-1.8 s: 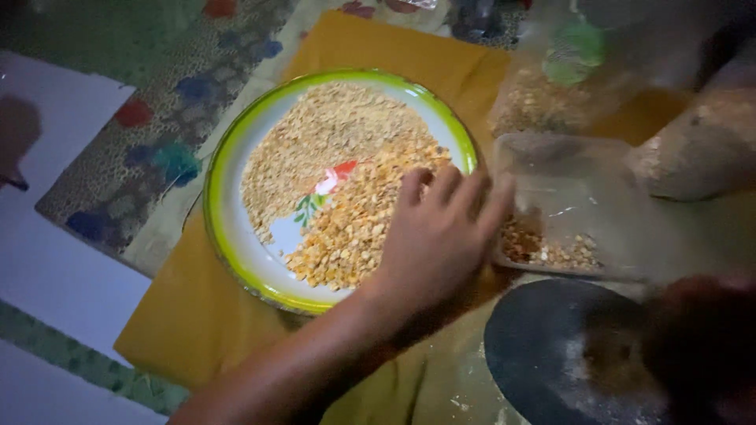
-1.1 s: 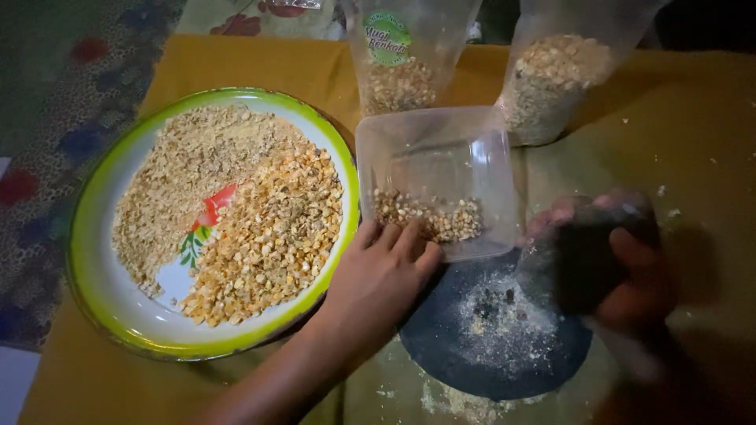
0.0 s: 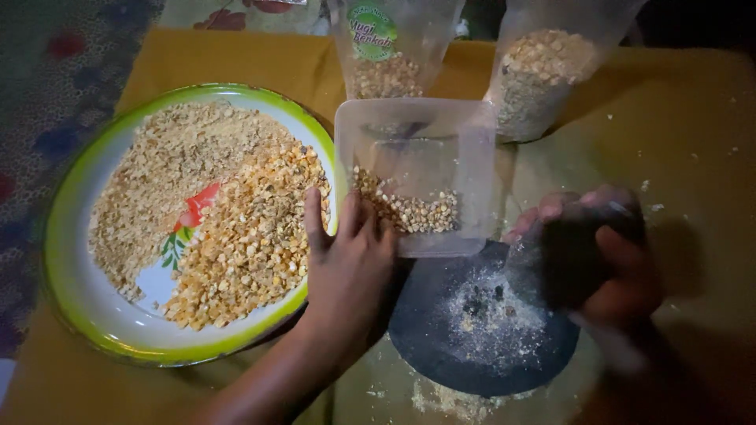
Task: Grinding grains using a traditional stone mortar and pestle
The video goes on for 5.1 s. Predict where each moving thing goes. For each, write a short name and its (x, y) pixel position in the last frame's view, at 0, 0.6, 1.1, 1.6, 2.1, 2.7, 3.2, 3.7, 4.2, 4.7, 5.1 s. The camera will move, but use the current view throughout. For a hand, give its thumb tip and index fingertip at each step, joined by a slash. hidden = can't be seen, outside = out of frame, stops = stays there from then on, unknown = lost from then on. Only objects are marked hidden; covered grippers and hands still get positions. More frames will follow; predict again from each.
dark grey stone pestle: (575, 253) (576, 254) (572, 255) (572, 252) (573, 255) (572, 253) (574, 255) (575, 255) (559, 292) (553, 285) (562, 267)
left hand: (382, 245)/(379, 232) (401, 265)/(400, 236) (416, 253)/(391, 226) (414, 228)/(398, 228) (493, 324)/(472, 309) (465, 354)/(492, 287) (486, 340)/(491, 311) (482, 335)/(492, 293) (477, 332)/(478, 260) (476, 333)/(483, 262) (470, 347)/(504, 302)
right hand: (603, 242)/(589, 206) (603, 241)/(591, 206) (604, 239)/(589, 204) (605, 241)/(590, 204) (602, 241)/(587, 209) (606, 241)/(589, 205) (607, 240)/(590, 206) (601, 245)/(584, 211) (564, 296)/(545, 263) (571, 296)/(559, 254) (574, 254)/(567, 231)

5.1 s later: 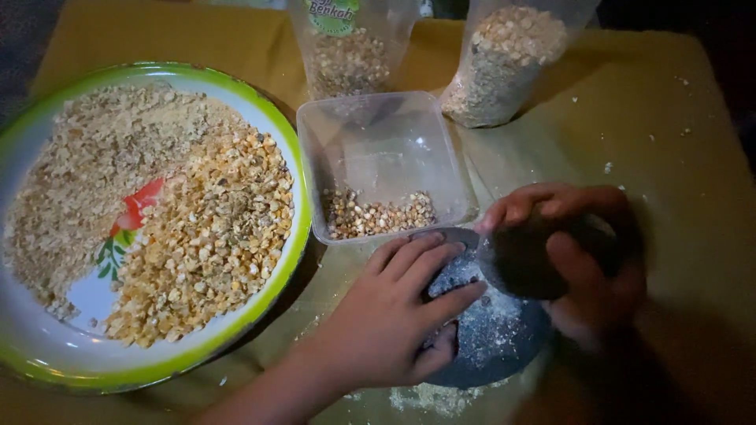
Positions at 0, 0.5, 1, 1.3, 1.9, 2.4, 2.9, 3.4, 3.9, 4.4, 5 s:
dark grey stone pestle: (543, 256) (538, 259) (531, 283) (523, 288) (493, 289) (491, 287) (496, 279) (529, 269) (522, 290) (525, 296) (503, 290)
left hand: (448, 340)/(481, 292) (460, 338)/(453, 249) (463, 338)/(455, 244) (466, 339)/(455, 250) (466, 341)/(454, 255) (465, 340)/(453, 255) (464, 338)/(453, 255) (476, 349)/(469, 284) (469, 347)/(454, 255) stops
right hand: (555, 243)/(547, 219) (549, 242)/(540, 218) (552, 316)/(495, 260) (513, 295)/(491, 262) (489, 294)/(475, 266) (473, 293)/(459, 269) (488, 283)/(471, 258) (525, 268)/(513, 238) (520, 292)/(500, 265) (580, 316)/(498, 273) (487, 297)/(475, 274)

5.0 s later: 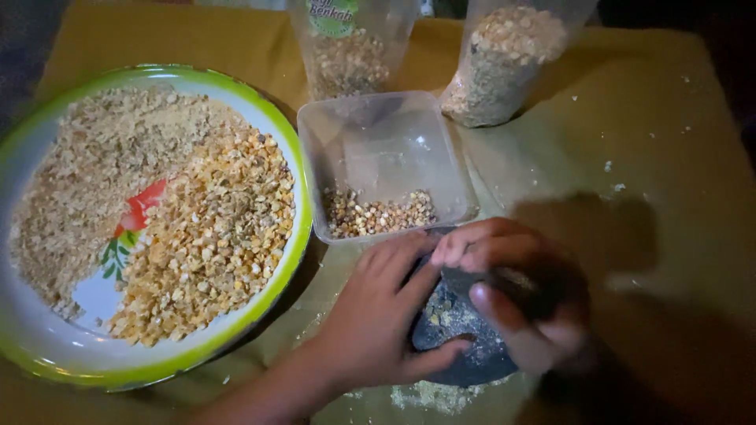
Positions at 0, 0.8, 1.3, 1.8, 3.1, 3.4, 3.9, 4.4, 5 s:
dark grey stone pestle: (499, 287) (507, 268) (535, 239) (537, 238) (536, 251) (512, 270) (522, 264) (525, 248) (527, 226)
left hand: (469, 345)/(454, 258) (469, 343)/(459, 249) (476, 348)/(479, 300) (485, 355)/(484, 306) (477, 342)/(466, 301) (474, 329)/(456, 297) (474, 334)/(462, 301) (479, 348)/(476, 305) (491, 370)/(491, 312)
right hand: (484, 294)/(471, 271) (506, 272)/(496, 242) (551, 215)/(538, 191) (550, 220)/(536, 194) (554, 233)/(535, 211) (510, 268)/(499, 240) (525, 249)/(514, 222) (553, 210)/(540, 186) (561, 187)/(543, 171)

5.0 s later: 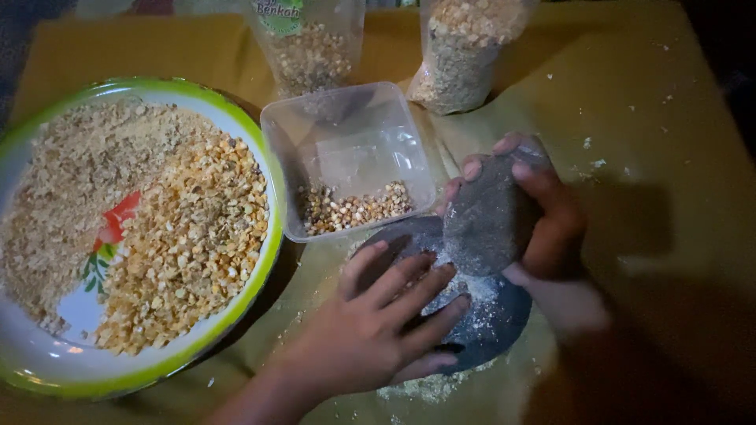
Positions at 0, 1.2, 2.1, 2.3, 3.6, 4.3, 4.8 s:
dark grey stone pestle: (490, 213) (486, 216) (493, 219) (489, 220) (489, 215) (492, 218) (485, 228)
left hand: (462, 359)/(461, 301) (462, 348)/(442, 296) (224, 265)/(209, 253) (220, 262)/(218, 265) (444, 341)/(432, 283) (427, 334)/(428, 307) (430, 321)/(425, 262)
right hand: (519, 170)/(503, 156) (513, 175)/(497, 160) (517, 180)/(500, 154) (516, 182)/(499, 158) (511, 177)/(493, 157) (515, 181)/(496, 162) (494, 200)/(478, 183)

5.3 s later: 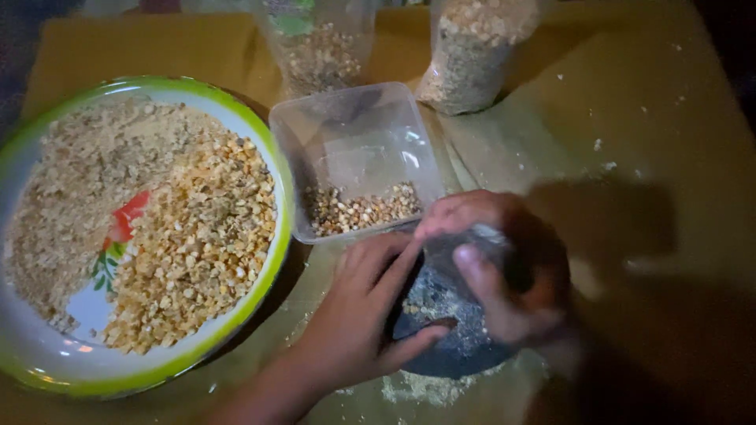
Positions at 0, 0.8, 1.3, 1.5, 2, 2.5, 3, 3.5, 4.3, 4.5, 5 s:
dark grey stone pestle: (472, 262) (513, 277) (505, 271) (470, 263) (492, 262) (506, 240) (516, 236) (511, 225) (501, 229) stops
left hand: (447, 335)/(427, 244) (447, 334)/(425, 242) (449, 336)/(429, 245) (449, 336)/(430, 243) (448, 324)/(436, 265) (470, 306)/(454, 280) (462, 296)/(459, 289) (453, 296)/(457, 286) (200, 213)/(208, 212) (186, 228)/(208, 226) (307, 249)/(295, 254)
right hand: (467, 252)/(449, 233) (496, 272)/(472, 243) (491, 270)/(472, 240) (461, 263)/(447, 245) (504, 255)/(482, 226) (535, 212)/(517, 189) (545, 205)/(528, 182) (537, 194)/(520, 175) (536, 205)/(511, 177) (537, 200)/(512, 173) (541, 214)/(510, 177)

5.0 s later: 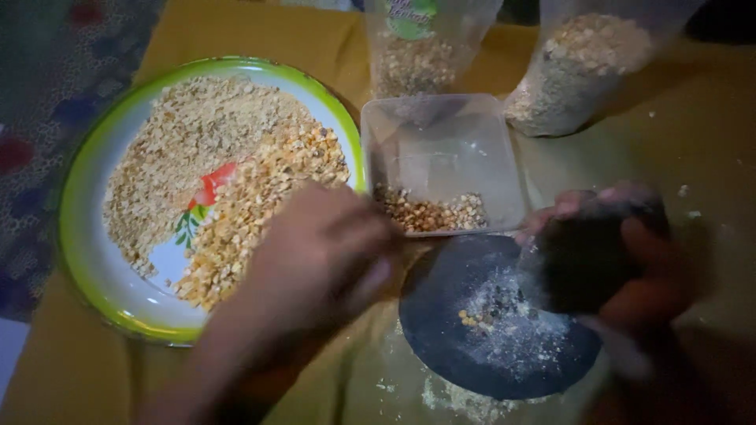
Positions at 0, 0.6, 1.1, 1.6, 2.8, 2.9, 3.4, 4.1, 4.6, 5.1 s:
dark grey stone pestle: (587, 257) (591, 256) (591, 257) (593, 258) (567, 302) (573, 307) (614, 304) (567, 299) (589, 298) (604, 283)
left hand: (384, 243)/(373, 246) (501, 330)/(501, 317) (505, 336)/(515, 317) (513, 359)/(523, 320) (514, 355)/(500, 266) (514, 355)/(500, 265) (513, 351)/(500, 257) (507, 328)/(495, 249) (521, 336)/(508, 264) (511, 335)/(508, 264)
right hand: (637, 249)/(607, 205) (626, 231)/(604, 206) (624, 232)/(603, 207) (625, 238)/(601, 214) (560, 304)/(533, 277) (577, 307)/(549, 278) (655, 325)/(590, 269) (567, 293)/(538, 270) (592, 288)/(561, 260) (615, 265)/(588, 241)

